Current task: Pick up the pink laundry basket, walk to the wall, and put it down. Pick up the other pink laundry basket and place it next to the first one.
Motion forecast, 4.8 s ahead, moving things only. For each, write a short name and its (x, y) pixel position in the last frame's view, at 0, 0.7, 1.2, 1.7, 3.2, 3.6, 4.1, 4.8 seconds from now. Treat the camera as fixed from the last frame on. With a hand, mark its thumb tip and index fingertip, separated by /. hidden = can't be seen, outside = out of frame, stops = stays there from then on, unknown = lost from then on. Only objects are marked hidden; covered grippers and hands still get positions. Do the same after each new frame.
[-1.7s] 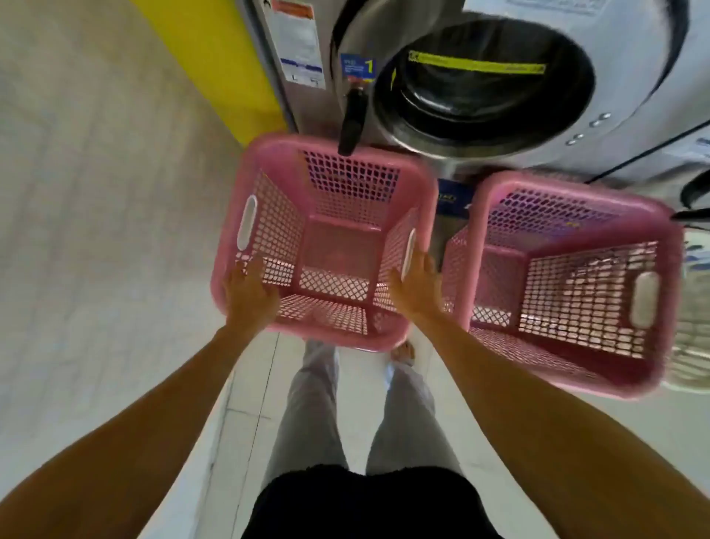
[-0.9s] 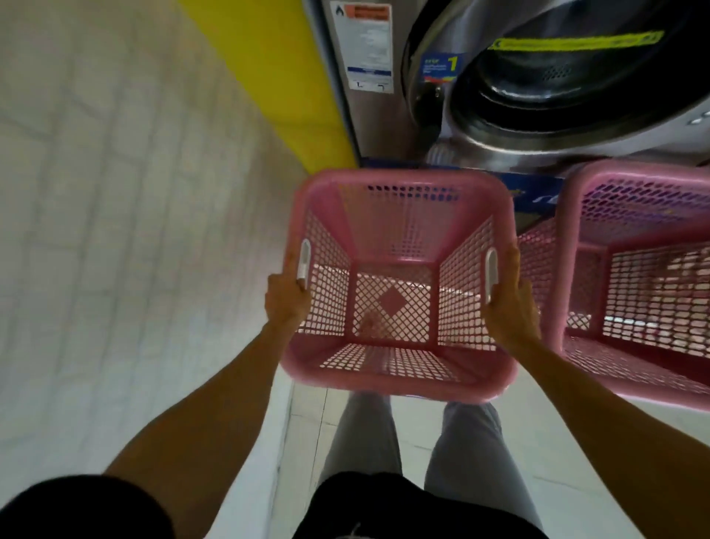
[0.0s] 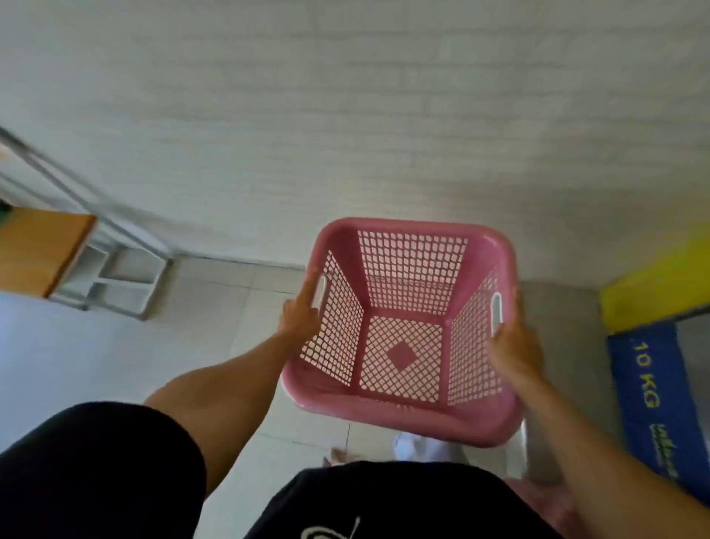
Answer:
pink square laundry basket: (403, 331) (194, 317) (150, 284) (132, 276) (160, 269) stops
left hand: (316, 307)/(317, 265) (103, 333)/(76, 303) (68, 301)/(50, 273) (74, 294)/(67, 255) (99, 262)/(111, 261) (164, 300)/(184, 301) (316, 422)/(333, 434) (537, 501)/(554, 511)
right hand: (499, 325)/(517, 286) (264, 276)/(261, 235) (209, 247)/(206, 211) (184, 250)/(188, 218) (160, 282)/(187, 276) (191, 330)/(215, 323) (330, 484)/(354, 485) outside

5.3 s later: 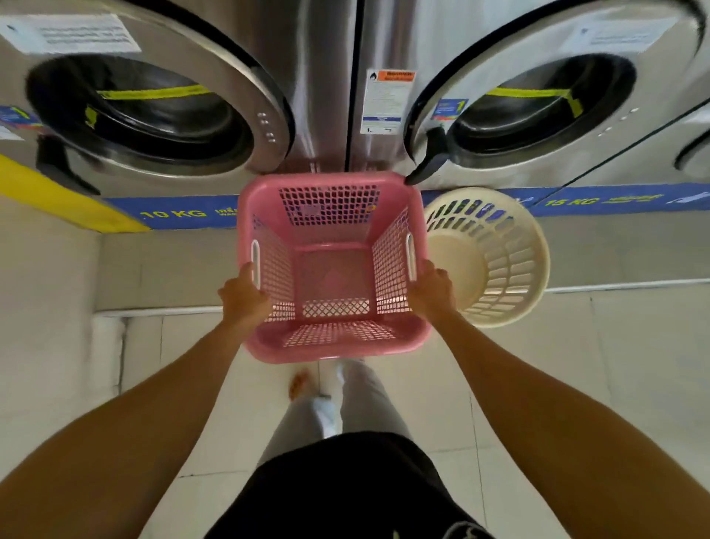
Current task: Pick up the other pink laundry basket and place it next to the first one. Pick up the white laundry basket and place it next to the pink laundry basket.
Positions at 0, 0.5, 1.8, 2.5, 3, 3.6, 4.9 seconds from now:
pink square laundry basket: (333, 267) (329, 280) outside outside outside outside outside
left hand: (262, 294)/(254, 270) (250, 292)/(239, 241) outside outside outside outside outside
right hand: (417, 287)/(422, 263) (418, 266)/(429, 226) outside outside outside outside outside/(320, 518)

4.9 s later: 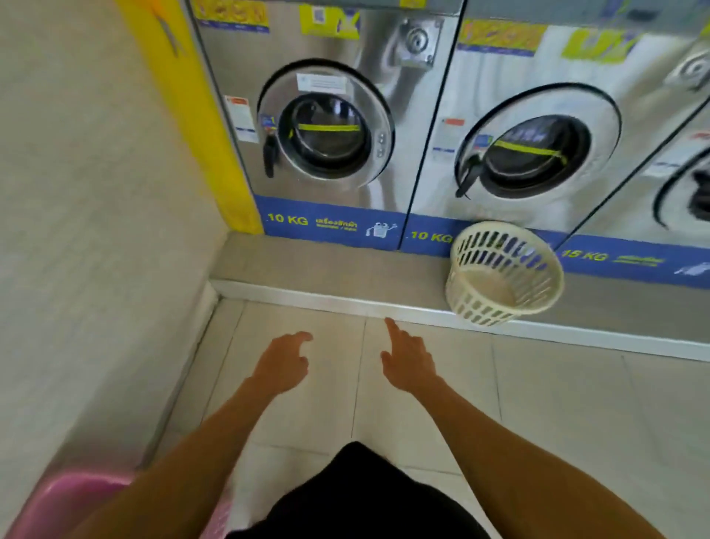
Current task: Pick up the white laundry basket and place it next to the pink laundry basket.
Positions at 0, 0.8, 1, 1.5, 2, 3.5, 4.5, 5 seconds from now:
white round laundry basket: (503, 275) (503, 275) (503, 275) (503, 275) (499, 272) (382, 326) (223, 365) (208, 387)
left hand: (302, 360)/(309, 335) (450, 274)/(453, 261) (471, 262)/(471, 253) (490, 251)/(491, 251) (467, 263)/(454, 244) (354, 394)/(310, 374) (198, 446)/(148, 457) (185, 451)/(149, 461)
right hand: (382, 350)/(391, 316) (527, 295)/(546, 279) (547, 282)/(562, 270) (566, 277)/(572, 275) (546, 277)/(562, 268) (430, 272)/(406, 251) (236, 292)/(211, 290) (218, 329)/(200, 326)

